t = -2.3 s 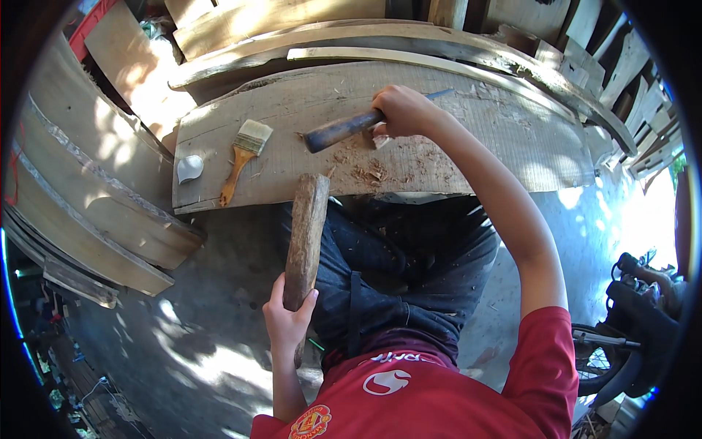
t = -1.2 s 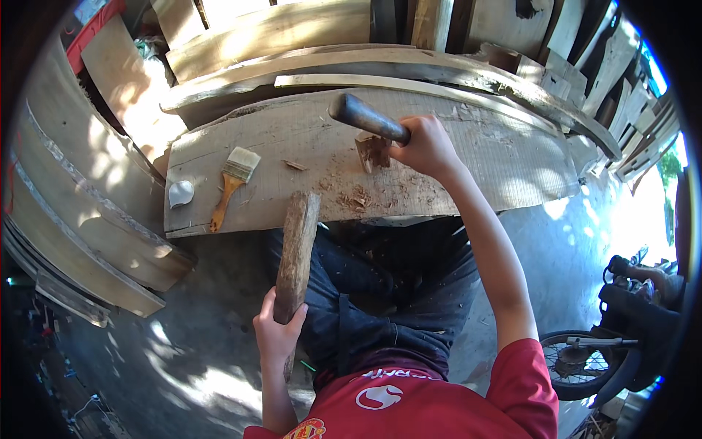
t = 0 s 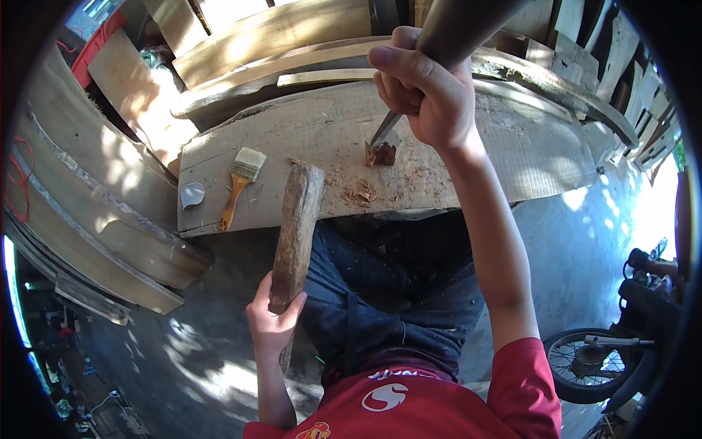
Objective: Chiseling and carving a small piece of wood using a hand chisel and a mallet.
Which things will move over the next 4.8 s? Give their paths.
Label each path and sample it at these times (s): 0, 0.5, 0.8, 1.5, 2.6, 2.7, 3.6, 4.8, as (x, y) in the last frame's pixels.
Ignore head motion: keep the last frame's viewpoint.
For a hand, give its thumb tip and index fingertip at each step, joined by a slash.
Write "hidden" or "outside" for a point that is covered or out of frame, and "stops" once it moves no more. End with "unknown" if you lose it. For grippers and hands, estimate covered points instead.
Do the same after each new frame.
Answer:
hand chisel with dark wooden handle: (422, 71) (408, 71) (413, 78) (376, 72) (380, 81) (377, 79) (361, 71) (412, 153)
rough wooden club mallet: (293, 255) (237, 195) (214, 156) hidden hidden hidden (117, 74) (289, 162)
left hand: (303, 294)/(281, 271) (247, 282)/(211, 237) (229, 285)/(179, 230) unknown
right hand: (378, 51)/(415, 86) (351, 68)/(356, 84) (358, 54)/(372, 80) (321, 59)/(340, 76) (327, 65)/(337, 72) (330, 64)/(337, 73) (326, 97)/(344, 105) (393, 164)/(412, 170)

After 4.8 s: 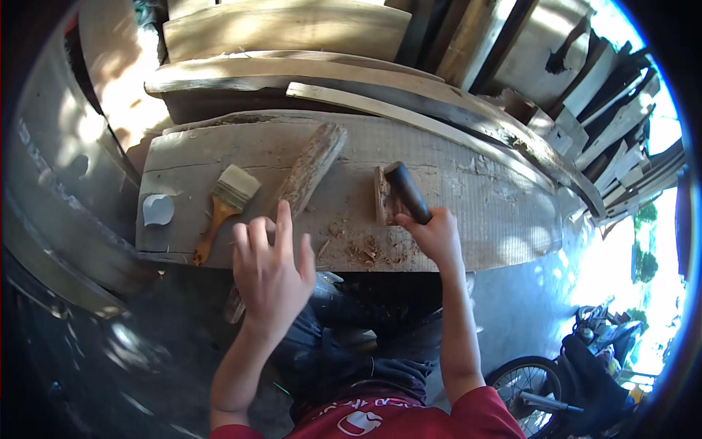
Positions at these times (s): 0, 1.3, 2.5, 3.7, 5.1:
hand chisel with dark wooden handle: (419, 211) (564, 245) (432, 258) (397, 249) (490, 268)
rough wooden club mallet: (294, 198) (294, 198) (282, 142) hidden (341, 249)
small carved wood block: (387, 198) (413, 228) (373, 209) stops
left hand: (309, 243)/(293, 208) (411, 238)/(416, 228) (264, 215)/(252, 187) unknown
right hand: (399, 220)/(413, 226) (572, 232)/(561, 244) (427, 280)/(428, 259) (389, 256)/(402, 252) (488, 272)/(494, 277)

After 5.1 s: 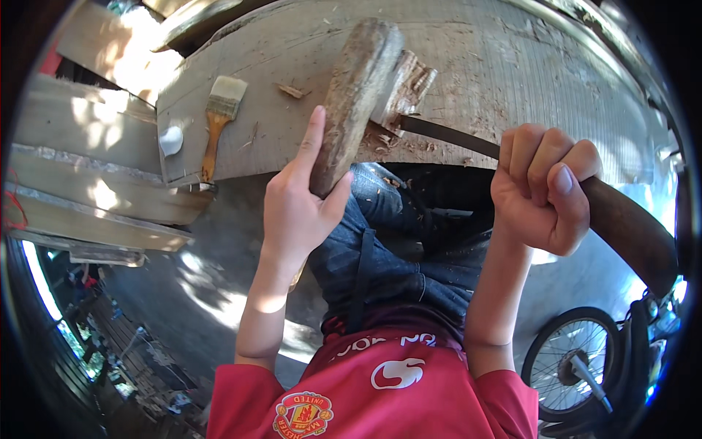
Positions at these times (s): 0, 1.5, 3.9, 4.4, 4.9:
hand chisel with dark wooden handle: (548, 170) (316, 51) (291, 115) (311, 115) (313, 109)
rough wooden club mallet: (342, 137) (287, 155) (48, 286) (70, 270) (68, 262)
left hand: (348, 175)/(317, 107) (302, 193)/(255, 142) (63, 268)/(55, 252) (71, 250)/(47, 210) (58, 214)/(43, 191)
right hand: (543, 177)/(556, 190) outside (178, 32)/(196, 50) (213, 12)/(232, 29) (195, 27)/(228, 35)

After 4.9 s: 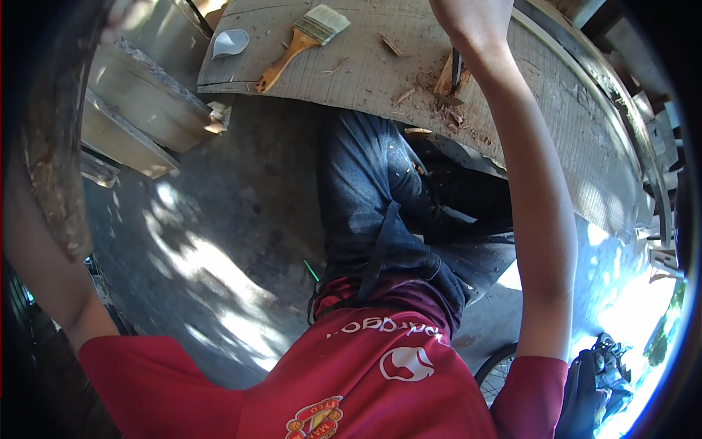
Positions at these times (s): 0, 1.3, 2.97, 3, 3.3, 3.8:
hand chisel with dark wooden handle: (455, 63) (582, 168) (550, 207) (550, 208) (546, 216) (541, 225)
rough wooden club mallet: (55, 126) (354, 59) stops
small carved wood block: (455, 77) (470, 88) (452, 72) (450, 73) (446, 65) (461, 63)
right hand: outside (604, 165)/(597, 182) (564, 198)/(560, 213) (563, 201)/(558, 216) (561, 213)/(557, 227) (557, 221)/(551, 234)

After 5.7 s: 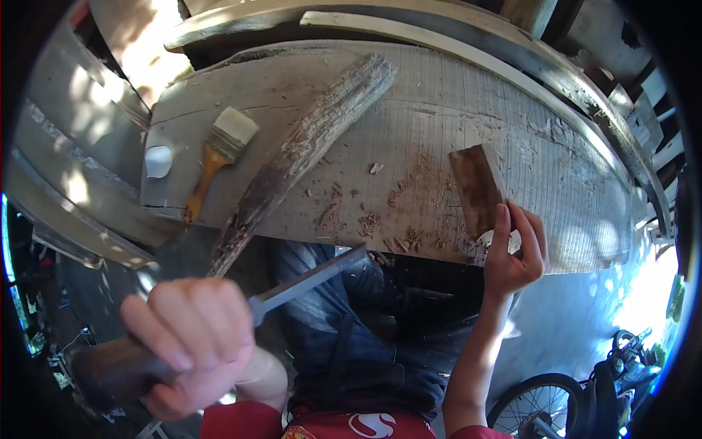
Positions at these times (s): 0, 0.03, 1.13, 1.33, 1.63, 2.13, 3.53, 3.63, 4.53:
hand chisel with dark wooden handle: (236, 318) (236, 322) (471, 156) stops
small carved wood block: (478, 190) (486, 189) (486, 195) (489, 198) (484, 200) (487, 214) (479, 182) (488, 194) (501, 214)
paintbrush with orange handle: (218, 156) (218, 156) (256, 166) (421, 214) (445, 271) (419, 199) (450, 236) (439, 217) (398, 208)
left hand: (184, 397)/(180, 351) (210, 427)/(196, 357) (261, 259)/(235, 203) (404, 250)/(414, 226) (419, 284)/(436, 263) (402, 255)/(392, 216) (411, 242)/(410, 242) (412, 231)/(406, 230) (370, 245)/(358, 217)
right hand: (500, 210)/(509, 205) (505, 208)/(513, 204) (506, 215)/(511, 201) (506, 220)/(509, 204) (507, 220)/(509, 208) (506, 219)/(507, 207) (505, 220)/(507, 208) (505, 221)/(507, 209) (513, 226)/(528, 213)

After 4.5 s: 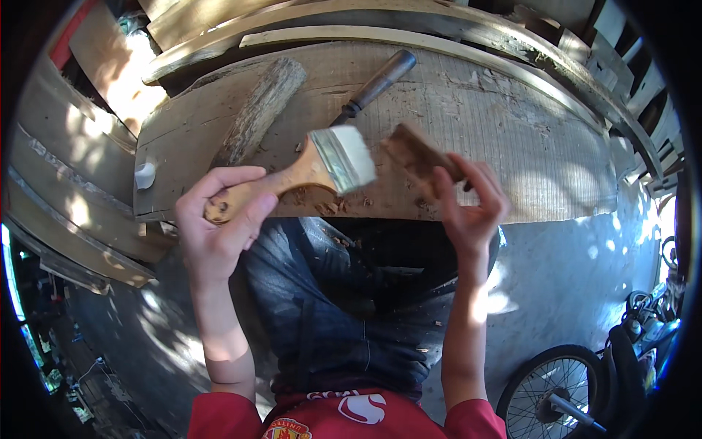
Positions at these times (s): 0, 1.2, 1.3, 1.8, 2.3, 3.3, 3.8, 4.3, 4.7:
small carved wood block: (420, 160) (510, 232) (513, 235) (523, 243) (528, 247) (526, 252) (542, 261) (535, 260) (539, 270)
paintbrush with orange handle: (307, 170) (342, 179) (361, 221) (422, 166) (429, 157) (472, 262) (487, 236) (498, 238) (517, 230)
left hand: (269, 195)/(261, 177) (315, 184)/(312, 186) (337, 202)/(335, 203) (383, 138)/(373, 138) (444, 152)/(430, 147) (473, 231)/(460, 226) (475, 193)/(468, 199) (480, 191)/(468, 192) (514, 192)/(504, 195)
right hand: (442, 172)/(455, 155) (523, 252)/(529, 242) (526, 255)/(531, 244) (534, 264)/(539, 252) (539, 268)/(542, 256) (538, 272)/(542, 262) (549, 285)/(551, 274) (545, 285)/(547, 272) (542, 295)/(546, 282)

